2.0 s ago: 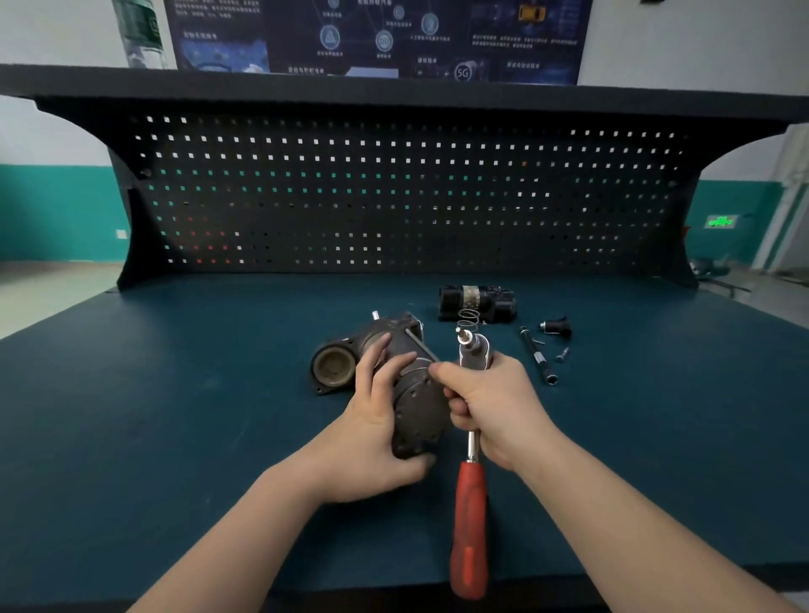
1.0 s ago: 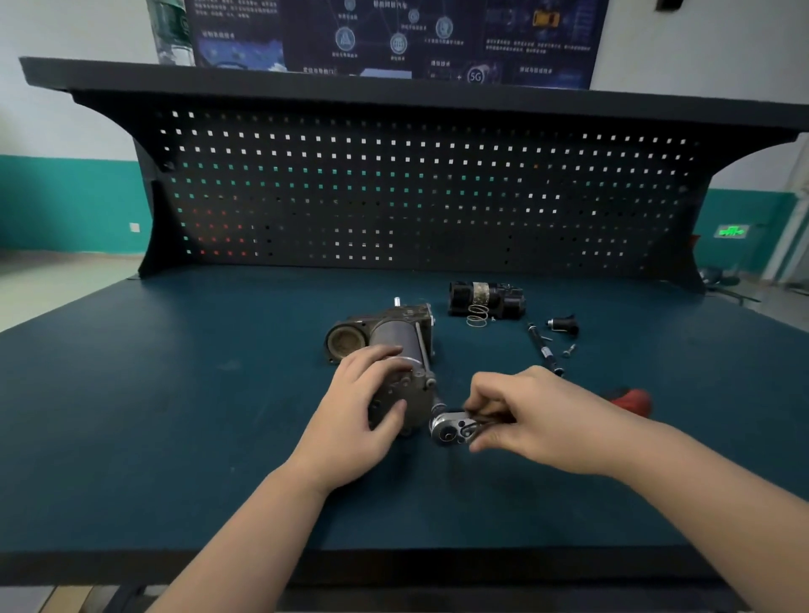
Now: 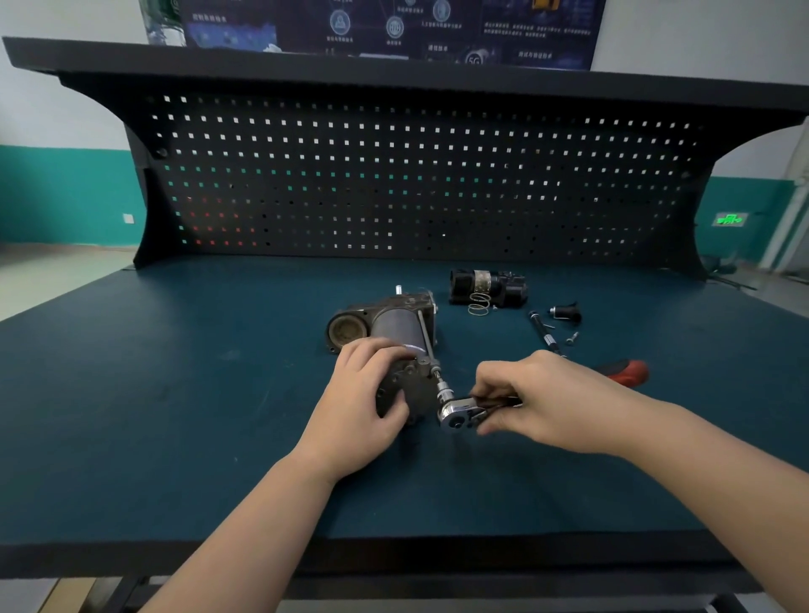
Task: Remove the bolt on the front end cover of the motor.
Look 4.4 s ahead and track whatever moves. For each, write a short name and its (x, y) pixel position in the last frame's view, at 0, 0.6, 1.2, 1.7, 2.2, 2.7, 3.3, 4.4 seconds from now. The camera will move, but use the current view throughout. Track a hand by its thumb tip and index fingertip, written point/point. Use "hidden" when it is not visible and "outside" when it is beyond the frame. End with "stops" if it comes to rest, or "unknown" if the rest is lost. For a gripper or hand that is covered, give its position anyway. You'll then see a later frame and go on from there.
ratchet wrench with red handle: (544, 394) (481, 408) (486, 407) (512, 382) (502, 399) (490, 419) stops
left hand: (399, 391)/(415, 352) (412, 392)/(426, 346) (438, 384)/(452, 378) (442, 396)/(464, 379) (435, 385)/(444, 378) (430, 384)/(438, 377) (431, 385)/(441, 383) (419, 395)/(434, 382)
right hand: (472, 431)/(475, 403) (460, 431)/(487, 437) (477, 426)/(499, 422) (525, 397)/(487, 368) (514, 426)/(517, 398) (483, 440)/(495, 438) (472, 427)/(497, 425) (463, 432)/(476, 439)

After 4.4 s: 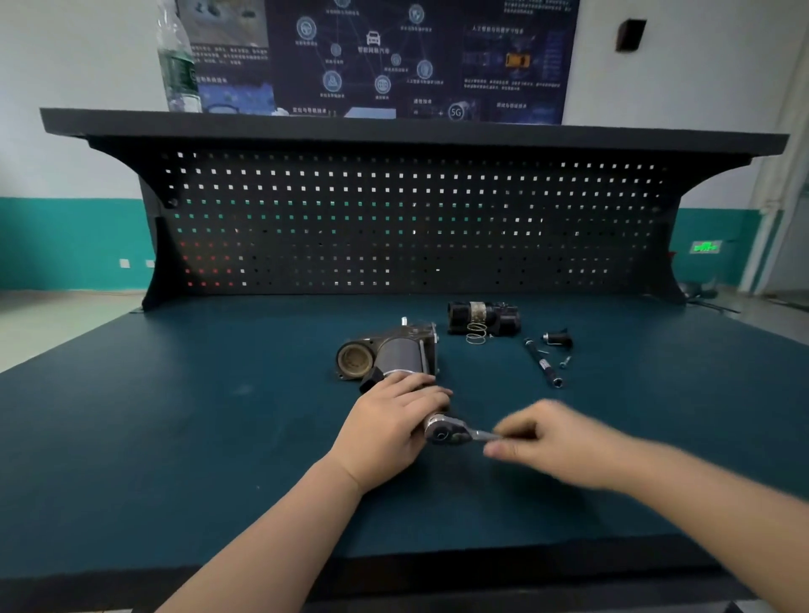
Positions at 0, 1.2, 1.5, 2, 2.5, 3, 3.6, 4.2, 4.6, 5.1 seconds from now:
ratchet wrench with red handle: (493, 437) (536, 402) (547, 388) (546, 387) (545, 401) (544, 410) (539, 391) (502, 361) (508, 334) (502, 331)
grey motor with metal housing: (396, 359) (411, 364) (410, 365) (404, 363) (402, 364) (401, 362) (396, 354) (387, 335) stops
left hand: (428, 418)/(442, 405) (484, 456)/(474, 402) (476, 418)/(476, 409) (453, 442)/(467, 405) (453, 414)/(468, 400) (455, 412)/(463, 405) (449, 398)/(461, 392) (439, 374)/(450, 367) (431, 375)/(448, 368) (431, 374)/(447, 368)
right hand: (473, 449)/(485, 456) (529, 430)/(557, 391) (545, 397)/(580, 371) (558, 340)/(566, 362) (545, 369)/(556, 385) (555, 381)/(561, 408) (540, 368)/(550, 389) (500, 347)/(516, 360) (501, 300)/(514, 324) (492, 299)/(504, 319)

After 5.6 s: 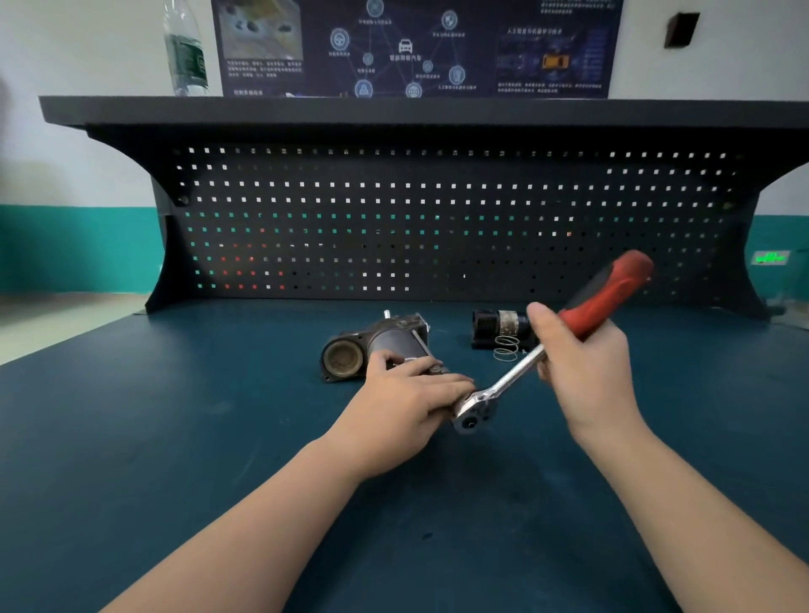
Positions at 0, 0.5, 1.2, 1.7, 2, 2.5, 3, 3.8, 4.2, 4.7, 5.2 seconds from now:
ratchet wrench with red handle: (544, 349) (543, 395) (548, 363) (542, 399) (560, 343) (549, 361) (536, 402) (542, 331) (545, 377) (529, 398) (536, 393)
left hand: (447, 404)/(475, 388) (450, 399)/(469, 392) (452, 404)/(480, 381) (460, 391)/(473, 382) (470, 395)/(499, 382) (473, 395)/(495, 379) (464, 390)/(485, 375) (462, 394)/(483, 379) (465, 394)/(483, 376) (468, 389)/(486, 377) (469, 388)/(486, 376)
right hand: (533, 299)/(554, 333) (535, 366)/(559, 388) (545, 325)/(566, 346) (540, 387)/(561, 399) (549, 311)/(579, 334) (548, 330)/(565, 348) (533, 380)/(556, 394) (528, 291)/(545, 316) (535, 352)/(549, 369) (528, 378)/(547, 391) (535, 372)/(553, 386)

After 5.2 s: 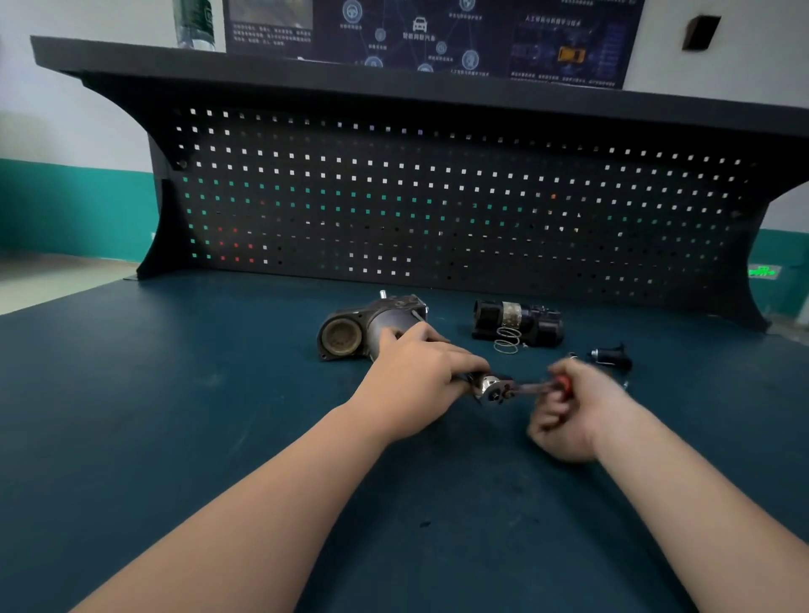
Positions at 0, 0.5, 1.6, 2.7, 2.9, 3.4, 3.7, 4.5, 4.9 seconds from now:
ratchet wrench with red handle: (540, 387) (553, 360) (554, 359) (560, 352) (545, 384) (535, 394) (553, 325) (539, 393) (562, 350)
right hand: (540, 365)/(559, 381) (546, 339)/(562, 360) (547, 334)/(557, 353) (553, 330)/(564, 351) (538, 359)/(554, 375) (535, 372)/(553, 386) (535, 285)/(549, 321) (534, 376)/(560, 388) (553, 324)/(564, 345)

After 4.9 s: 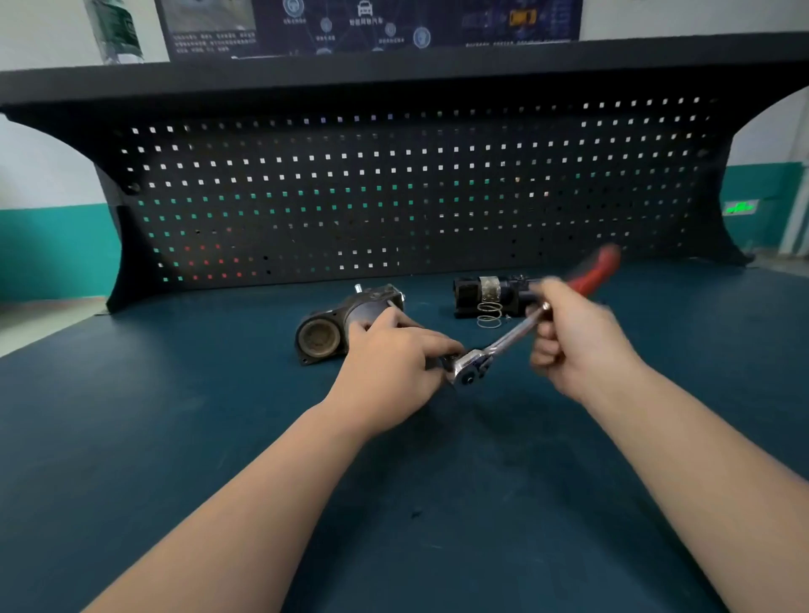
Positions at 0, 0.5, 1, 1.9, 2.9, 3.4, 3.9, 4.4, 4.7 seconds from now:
ratchet wrench with red handle: (536, 316) (505, 293) (534, 297) (533, 308) (530, 344) (531, 333) (534, 318) (535, 301) (537, 301)
left hand: (448, 362)/(469, 348) (452, 372)/(465, 352) (466, 380)/(475, 353) (424, 356)/(452, 324) (460, 369)/(477, 342) (451, 367)/(465, 349) stops
right hand: (524, 291)/(537, 311) (474, 270)/(497, 295) (507, 272)/(521, 297) (532, 266)/(525, 298) (539, 314)/(532, 332) (526, 300)/(524, 317) (533, 289)/(545, 308) (531, 266)/(537, 290) (534, 259)/(542, 289)

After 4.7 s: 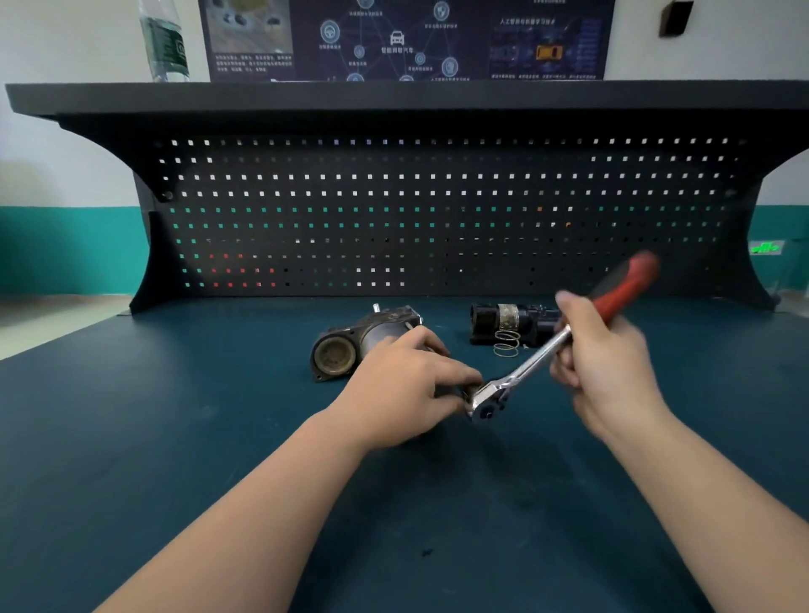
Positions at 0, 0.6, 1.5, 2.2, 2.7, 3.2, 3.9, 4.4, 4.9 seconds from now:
ratchet wrench with red handle: (562, 336) (556, 367) (558, 352) (538, 404) (549, 387) (564, 347) (540, 401) (551, 378) (550, 365)
right hand: (561, 293)/(568, 325) (549, 341)/(565, 358) (556, 320)/(565, 345) (540, 374)/(560, 392) (550, 359)/(566, 379) (560, 315)/(570, 344) (553, 369)/(556, 390) (554, 345)/(555, 367) (553, 332)/(558, 356)

